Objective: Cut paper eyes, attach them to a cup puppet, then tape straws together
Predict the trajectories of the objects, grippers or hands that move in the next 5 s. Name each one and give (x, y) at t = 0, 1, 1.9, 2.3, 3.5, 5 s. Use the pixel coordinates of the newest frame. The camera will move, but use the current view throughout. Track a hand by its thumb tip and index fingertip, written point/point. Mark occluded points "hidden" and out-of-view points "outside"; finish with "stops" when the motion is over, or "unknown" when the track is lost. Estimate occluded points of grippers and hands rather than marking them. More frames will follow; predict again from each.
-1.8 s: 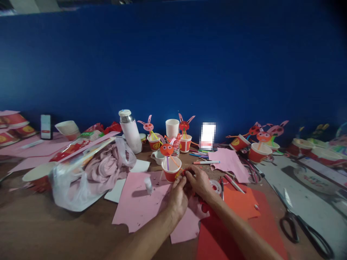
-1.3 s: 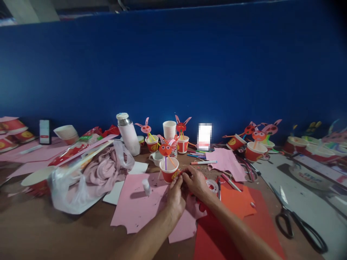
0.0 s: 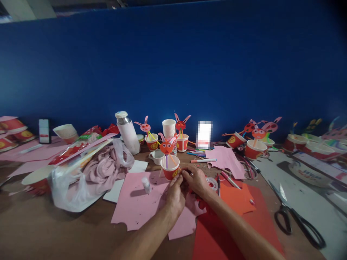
right hand: (184, 172)/(179, 172) (185, 171)/(180, 172) (184, 172)/(180, 173) (184, 169)/(181, 176) (184, 172)/(180, 174) (200, 175)/(196, 173)

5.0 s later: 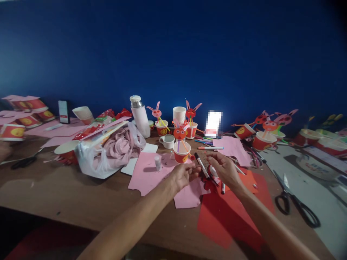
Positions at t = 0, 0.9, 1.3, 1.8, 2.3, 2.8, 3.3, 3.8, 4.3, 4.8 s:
white glue stick: (158, 163) (158, 163) (156, 162) (150, 154) stops
small red paper oval: hidden (168, 185) (168, 185) (168, 185) (168, 185) (168, 185) (172, 185) (168, 183) (166, 174) (167, 174)
left hand: (191, 157)/(194, 158) (160, 173)/(157, 153) (155, 166)/(158, 161) (149, 158)/(151, 153) (151, 159)/(152, 157) (151, 158)/(153, 156) (148, 161)/(149, 150) (147, 160)/(147, 147) (165, 179)/(171, 178) (167, 180)/(172, 181)
right hand: (210, 157)/(205, 157) (170, 189)/(169, 188) (172, 190)/(171, 188) (173, 189)/(172, 189) (177, 189)/(176, 189) (180, 189)/(178, 188) (180, 190)/(176, 192) (177, 188)/(175, 190) (172, 174)/(177, 179) (172, 171)/(175, 180)

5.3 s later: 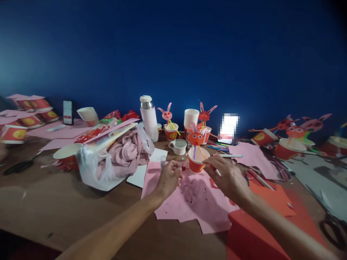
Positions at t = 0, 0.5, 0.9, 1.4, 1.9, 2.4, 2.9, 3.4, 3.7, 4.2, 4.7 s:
red paper cup rabbit puppet with purple and orange straws: (198, 157) (199, 156) (206, 159) (207, 159) (205, 160) stops
small red paper oval: (183, 168) (187, 167) (190, 166) (192, 169) (192, 171) (191, 170) (190, 170) hidden hidden hidden hidden
left hand: (181, 168)/(181, 169) (185, 167)/(184, 167) (190, 167)/(189, 167) (191, 169)/(189, 168) (191, 170)/(189, 170) (190, 170)/(188, 168) (192, 170)/(188, 167) (192, 171)/(190, 168) (190, 170)/(191, 168) (191, 172)/(192, 169) (191, 172)/(191, 171)
right hand: (208, 167)/(204, 165) (206, 164)/(203, 168) (212, 164)/(210, 167) (213, 164)/(212, 167) (212, 164)/(210, 166) stops

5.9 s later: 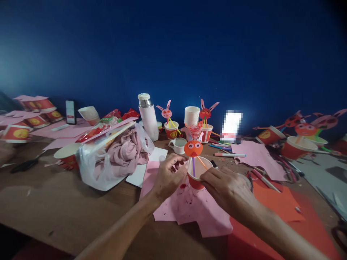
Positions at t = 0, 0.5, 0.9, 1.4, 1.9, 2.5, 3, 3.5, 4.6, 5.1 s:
red paper cup rabbit puppet with purple and orange straws: (198, 170) (194, 176) (194, 178) (193, 182) (191, 180) (192, 180) (194, 183) (192, 181) (200, 177) (199, 177)
small red paper oval: (183, 186) (179, 195) hidden hidden hidden hidden hidden (177, 195) (180, 194) (183, 193)
left hand: (186, 165)/(189, 163) (187, 172)/(189, 171) (188, 173)/(187, 177) (189, 175)/(193, 172) (186, 175)/(188, 184) (186, 175)/(189, 173) (188, 178)/(191, 176) (189, 173)/(182, 181) (197, 170)/(197, 168) (193, 171)/(193, 162)
right hand: (207, 178)/(206, 185) (205, 186)/(201, 198) (204, 191)/(198, 199) (201, 200)/(196, 204) (200, 200)/(195, 205) (201, 195)/(195, 203) (211, 186)/(203, 182) (210, 180)/(204, 178) (215, 177)/(214, 184) (217, 175)/(215, 183)

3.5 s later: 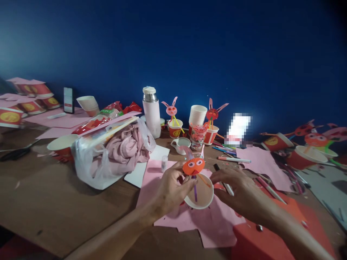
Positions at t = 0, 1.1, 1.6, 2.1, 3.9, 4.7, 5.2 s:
red paper cup rabbit puppet with purple and orange straws: (198, 188) (206, 184) (206, 183) (207, 183) (205, 190) (213, 180) (219, 179)
small red paper oval: (182, 203) (184, 201) (187, 200) hidden (183, 207) (193, 194) (193, 195)
left hand: (194, 179)/(187, 187) (203, 176)/(202, 173) (200, 177)/(199, 167) (210, 195)/(203, 168) (201, 170)/(200, 157) (181, 163)/(186, 158) (171, 163)/(174, 161)
right hand: (217, 187)/(210, 184) (222, 184)/(220, 192) (224, 183)/(221, 191) (228, 183)/(220, 185) (212, 198)/(208, 158) (218, 186)/(219, 149) (229, 175)/(229, 143)

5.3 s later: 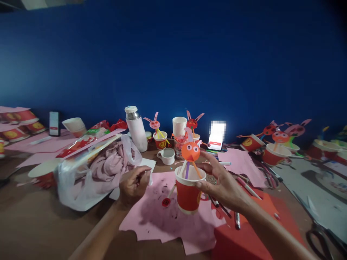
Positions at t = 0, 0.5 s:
red paper cup rabbit puppet with purple and orange straws: (189, 183) (198, 187)
small red paper oval: (166, 202) (177, 210)
left hand: (146, 172)/(149, 171) (140, 168)/(140, 167)
right hand: (195, 181)/(199, 150) (204, 191)/(202, 148)

